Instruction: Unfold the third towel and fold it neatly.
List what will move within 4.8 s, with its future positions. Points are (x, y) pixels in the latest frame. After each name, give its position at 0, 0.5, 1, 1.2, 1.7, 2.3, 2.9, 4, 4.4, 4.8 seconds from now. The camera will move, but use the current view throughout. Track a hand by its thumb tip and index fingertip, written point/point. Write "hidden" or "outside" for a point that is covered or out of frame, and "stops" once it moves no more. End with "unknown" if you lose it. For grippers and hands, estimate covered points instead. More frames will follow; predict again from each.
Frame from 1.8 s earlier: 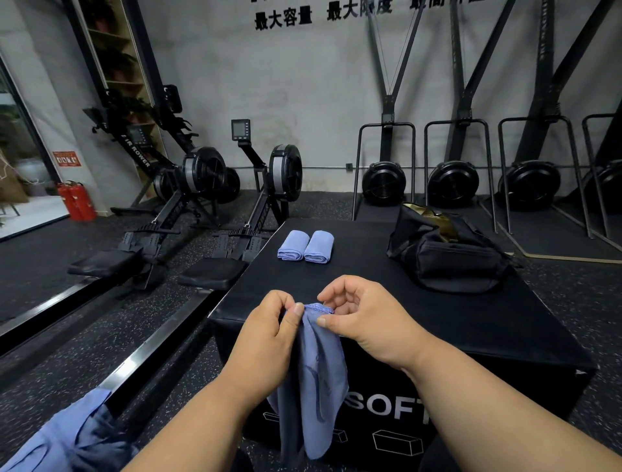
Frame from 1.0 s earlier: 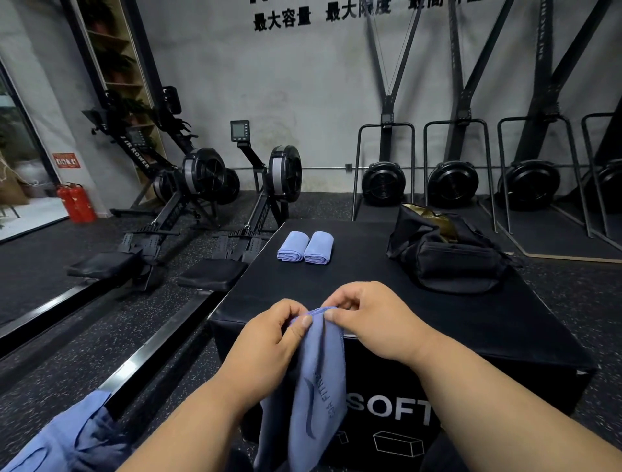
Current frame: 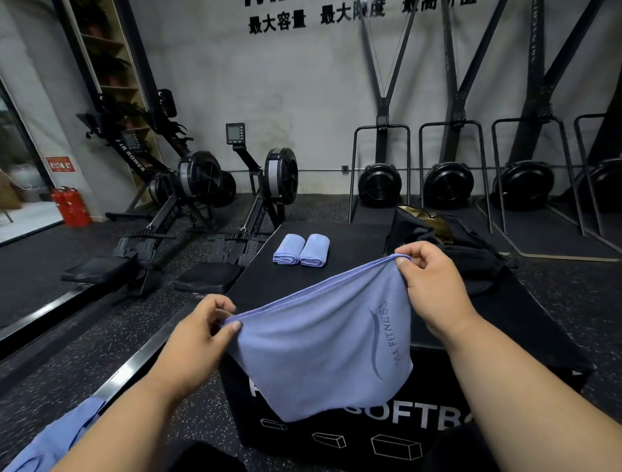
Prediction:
blue microfiber towel: (326, 341) (316, 338) (310, 336) (313, 345) (316, 350) (331, 308) (321, 281) (318, 291) (319, 293) (316, 296)
left hand: (239, 324)/(233, 312) (228, 314)/(237, 310) (218, 289)/(217, 294) (218, 291)/(218, 290) (238, 282)/(230, 280) (256, 274)/(260, 266) (270, 230)/(273, 230) (265, 307)/(267, 307) (261, 303)/(264, 301) (328, 336)/(330, 317)
right hand: (402, 257)/(394, 255) (396, 267)/(387, 263) (403, 262)/(398, 264) (396, 269)/(391, 273) (390, 274)/(383, 263) (420, 269)/(412, 275) (384, 229)/(380, 235) (372, 319)/(369, 313) (369, 319)/(366, 316) (353, 337)/(350, 335)

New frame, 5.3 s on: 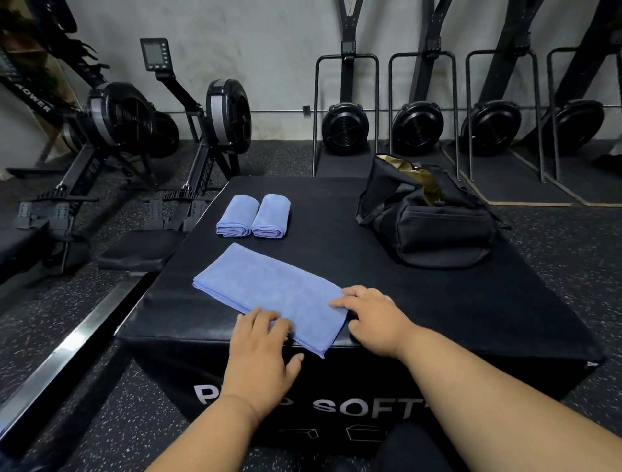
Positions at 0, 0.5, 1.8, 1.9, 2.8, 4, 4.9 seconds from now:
blue microfiber towel: (274, 294) (274, 297) (250, 287) (251, 286) (257, 318) (260, 315) (250, 311)
left hand: (299, 361)/(290, 335) (295, 355)/(298, 349) (215, 267)/(207, 284) (217, 266)/(210, 281) (244, 366)/(236, 378) (239, 344)/(228, 348) (233, 330)/(228, 313)
right hand: (357, 321)/(330, 301) (348, 338)/(331, 312) (260, 255)/(273, 256) (259, 254)/(272, 257) (307, 331)/(319, 339) (303, 317)/(316, 326) (296, 309)/(297, 310)

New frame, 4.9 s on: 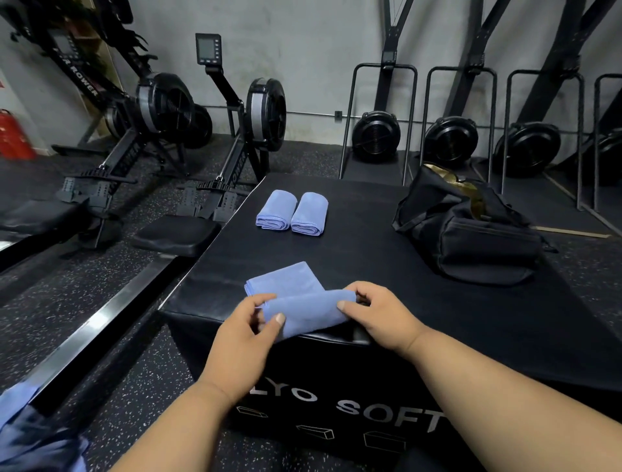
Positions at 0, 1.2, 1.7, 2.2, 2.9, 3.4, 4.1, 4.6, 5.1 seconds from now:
blue microfiber towel: (296, 302) (292, 303) (288, 306) (287, 308) (297, 290) (302, 309) (318, 305) (343, 321) (331, 303)
left hand: (280, 318)/(277, 301) (273, 338)/(280, 313) (258, 298)/(260, 315) (260, 311)/(254, 321) (279, 323)/(273, 302) (289, 332)/(273, 298) (306, 354)/(304, 338) (311, 311)/(318, 306) (286, 258)/(283, 259)
right hand: (340, 305)/(341, 306) (330, 335)/(317, 299) (312, 294)/(331, 302) (313, 298)/(327, 298) (337, 299)/(331, 284) (330, 321)/(330, 288) (380, 328)/(366, 318) (407, 334)/(384, 326) (399, 326)/(388, 321)

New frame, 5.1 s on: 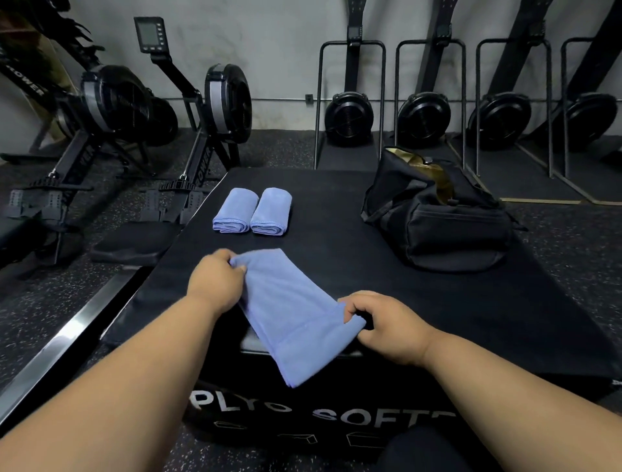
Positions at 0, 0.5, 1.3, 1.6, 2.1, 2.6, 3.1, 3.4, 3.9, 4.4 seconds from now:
blue microfiber towel: (292, 313) (284, 307) (284, 313) (285, 312) (283, 305) (275, 307) (272, 305) (271, 311) (262, 308) (262, 305)
left hand: (241, 267)/(238, 269) (280, 319)/(275, 299) (280, 338)/(269, 354) (268, 341)/(267, 340) (280, 360)/(292, 339) (248, 322)/(248, 321) (268, 360)/(265, 312) (251, 351)/(258, 330) (222, 299)/(211, 337) (225, 296)/(215, 296)
right hand: (364, 332)/(351, 328) (343, 337)/(320, 310) (339, 325)/(331, 308) (334, 323)/(330, 298) (346, 350)/(326, 314) (312, 299)/(334, 313) (313, 313)/(303, 294) (322, 336)/(302, 306) (289, 284)/(312, 292) (285, 272)/(309, 285)

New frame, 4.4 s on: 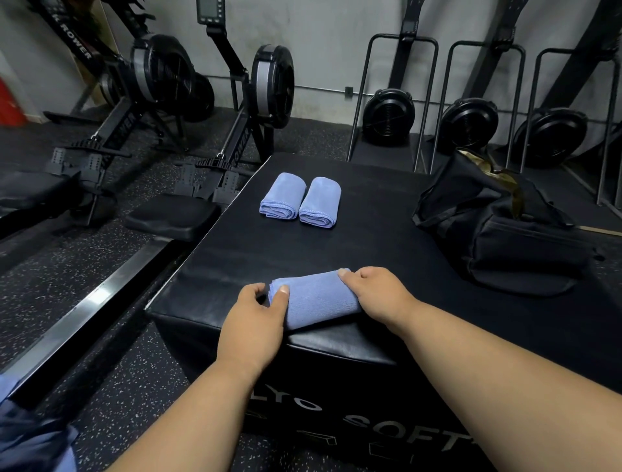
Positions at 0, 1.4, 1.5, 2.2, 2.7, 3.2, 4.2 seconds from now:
blue microfiber towel: (315, 299) (312, 315) (309, 314) (339, 271) (365, 214) (356, 207) (359, 210)
left hand: (280, 284)/(265, 282) (297, 316)/(289, 310) (289, 313)/(282, 310) (303, 301)/(297, 290) (290, 264)/(279, 253) stops
right hand: (341, 268)/(368, 285) (330, 272)/(339, 294) (329, 271)/(334, 296) (340, 268)/(335, 272) (370, 204)/(366, 209) (356, 204)/(358, 209) (334, 257)/(344, 238)

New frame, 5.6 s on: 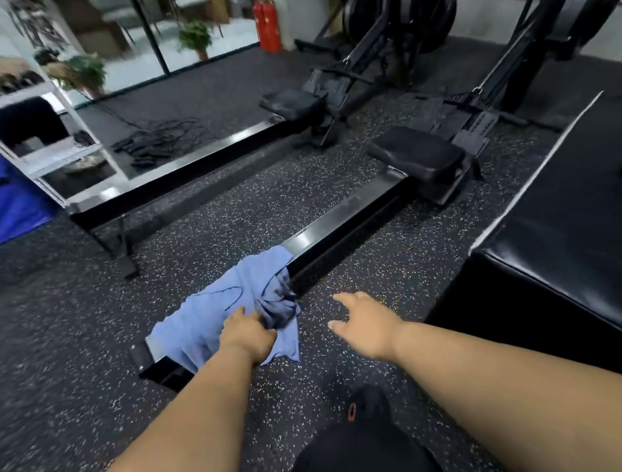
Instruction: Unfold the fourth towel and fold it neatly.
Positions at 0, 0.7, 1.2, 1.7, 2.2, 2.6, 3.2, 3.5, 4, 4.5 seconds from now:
blue microfiber towel: (238, 304) (240, 298) (235, 333) hidden hidden hidden hidden hidden hidden hidden
left hand: (272, 329)/(257, 315) (248, 302)/(231, 287) (220, 271)/(207, 223) unknown
right hand: (333, 319)/(337, 291) (324, 307)/(325, 282) (327, 307)/(333, 272) outside outside outside unknown

